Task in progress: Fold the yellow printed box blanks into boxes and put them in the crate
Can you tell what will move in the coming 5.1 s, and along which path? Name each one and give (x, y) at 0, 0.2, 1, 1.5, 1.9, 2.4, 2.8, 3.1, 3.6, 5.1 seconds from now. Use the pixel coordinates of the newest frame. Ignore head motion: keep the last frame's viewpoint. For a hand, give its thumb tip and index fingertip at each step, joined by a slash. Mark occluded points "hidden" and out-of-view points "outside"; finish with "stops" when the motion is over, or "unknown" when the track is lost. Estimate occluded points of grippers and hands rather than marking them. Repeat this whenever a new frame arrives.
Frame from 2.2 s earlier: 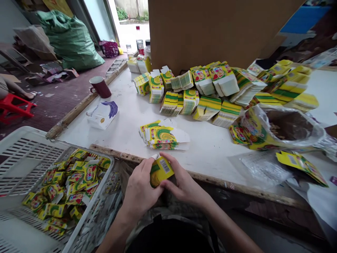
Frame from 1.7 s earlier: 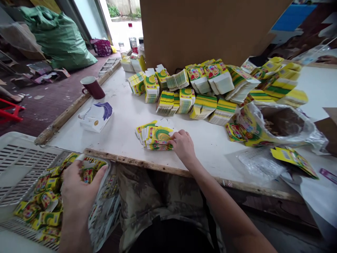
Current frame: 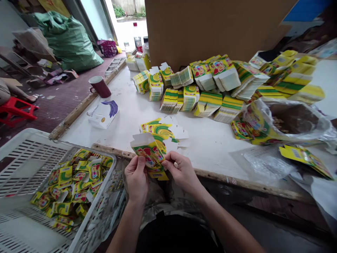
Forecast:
yellow printed box: (150, 155) (151, 158) (161, 165) (157, 168) (156, 166) (57, 167) hidden hidden hidden hidden
yellow printed box: (156, 140) (156, 140) (156, 140) (156, 140) (156, 140) (158, 140) (157, 130) (139, 152) (137, 160) (163, 162)
left hand: (146, 155)/(148, 155) (118, 158)/(140, 143) (166, 177)/(157, 155) (157, 178)/(154, 160) (155, 176)/(155, 159) (69, 170)/(85, 160) (128, 160)/(127, 147) (131, 151)/(140, 136) (122, 161)/(137, 143) (163, 172)/(156, 154)
right hand: (165, 160)/(165, 165) (176, 155)/(169, 158) (163, 171)/(157, 151) (168, 173)/(159, 168) (166, 172)/(157, 167) (168, 141)/(170, 136) (170, 140)/(174, 141) (160, 156)/(159, 151) (153, 174)/(156, 160) (170, 164)/(161, 150)

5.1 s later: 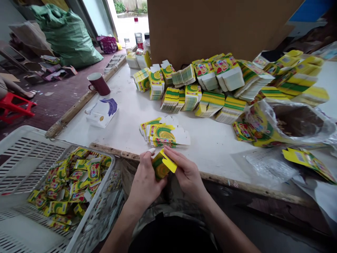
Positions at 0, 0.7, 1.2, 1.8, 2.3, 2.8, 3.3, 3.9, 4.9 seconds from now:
yellow printed box: (163, 164) (118, 162) (68, 177) hidden hidden hidden hidden hidden hidden
yellow printed box: (164, 134) (164, 134) (164, 134) (139, 166) (140, 160) (152, 157) (160, 165) (162, 166) hidden
left hand: (163, 174)/(155, 155) (130, 166)/(120, 150) (131, 155)/(135, 149) (139, 160)/(147, 149) unknown
right hand: (170, 166)/(160, 152) (165, 153)/(166, 136) (173, 141)/(173, 138) (158, 177)/(167, 174) (155, 174)/(158, 163) (170, 160)/(164, 161) (169, 159)/(163, 146) (170, 166)/(160, 152) (171, 139)/(172, 136)

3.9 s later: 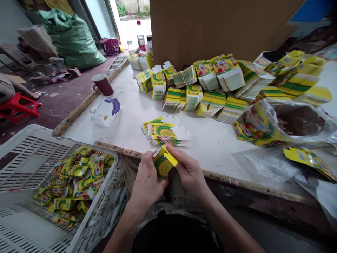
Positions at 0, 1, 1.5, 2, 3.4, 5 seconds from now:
yellow printed box: (166, 131) (165, 131) (136, 159) (147, 159) (165, 164) hidden
yellow printed box: hidden hidden (166, 131) (166, 131) (166, 131) (141, 161)
left hand: (165, 173)/(155, 154) (84, 168)/(107, 155) (130, 154)/(144, 151) (144, 157)/(144, 153) (163, 174)/(155, 156) (137, 161)/(137, 144)
right hand: (172, 162)/(162, 149) (173, 138)/(173, 135) (151, 178)/(159, 170) (167, 159)/(165, 162) (173, 165)/(164, 152) (159, 170)/(167, 167)

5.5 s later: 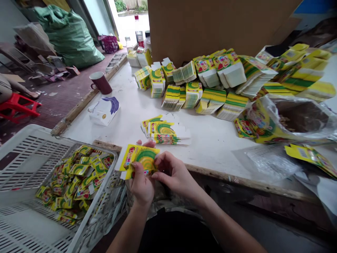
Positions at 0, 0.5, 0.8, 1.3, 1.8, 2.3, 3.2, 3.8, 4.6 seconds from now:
yellow printed box: (138, 160) (144, 159) (154, 152) (167, 161) (161, 166) (160, 168) (76, 201) stops
yellow printed box: (165, 130) (165, 130) (165, 130) (165, 130) (165, 130) (165, 130) (161, 135) (153, 157) (164, 162)
left hand: (132, 160)/(136, 144) (134, 161)/(145, 149) (144, 156)/(142, 148) (173, 172)/(157, 149) (167, 173)/(167, 153) (164, 178)/(157, 158) (141, 163)/(140, 146) (161, 161)/(151, 153) (172, 173)/(156, 150)
right hand: (152, 175)/(160, 167) (152, 177)/(156, 161) (167, 156)/(167, 156) (175, 159)/(177, 137) (165, 172)/(157, 150) (171, 177)/(162, 170) (168, 146)/(174, 145) (158, 170)/(162, 159) (171, 158)/(172, 136)

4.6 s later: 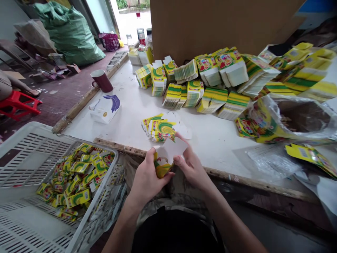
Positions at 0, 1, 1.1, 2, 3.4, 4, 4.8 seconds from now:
yellow printed box: (166, 160) (160, 166) (162, 167) hidden hidden hidden hidden
yellow printed box: (166, 129) (166, 129) (166, 129) (166, 129) (148, 156) (160, 162) (160, 158)
left hand: (173, 171)/(157, 148) (164, 175)/(158, 157) (165, 178)/(160, 159) (107, 165)/(125, 149) (154, 162)/(150, 150) (170, 181)/(160, 150) (167, 169)/(156, 148)
right hand: (173, 156)/(174, 134) (170, 171)/(161, 166) (171, 174)/(163, 171) (173, 137)/(175, 133) (157, 169)/(158, 159) (168, 172)/(156, 161) (168, 162)/(156, 153)

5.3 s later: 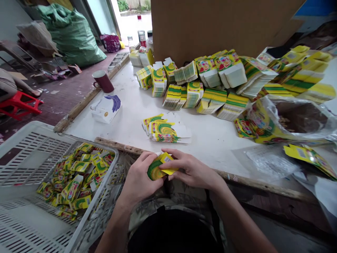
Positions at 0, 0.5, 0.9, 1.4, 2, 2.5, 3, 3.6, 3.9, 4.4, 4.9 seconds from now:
yellow printed box: (161, 166) (161, 165) (158, 162) (80, 175) hidden hidden hidden hidden hidden hidden hidden
yellow printed box: (166, 130) (166, 130) (166, 130) (165, 130) (129, 159) (134, 164) (149, 147) (147, 151) (154, 151) (166, 156) (166, 165)
left hand: (162, 175)/(161, 159) (161, 174)/(158, 152) (162, 170)/(157, 148) (64, 171)/(99, 150) (112, 160)/(136, 152) (116, 164)/(136, 155) (138, 153)/(145, 150) (138, 153)/(142, 153) (127, 155)/(130, 143) (170, 170)/(158, 145) (168, 171)/(158, 148)
right hand: (168, 175)/(158, 170) (168, 177)/(158, 170) (164, 167)/(157, 147) (172, 137)/(173, 132) (144, 182)/(155, 173) (145, 184)/(146, 169) (159, 157)/(163, 157) (157, 161)/(159, 161) (173, 153)/(165, 151) (171, 151)/(171, 133) (166, 163)/(156, 150)

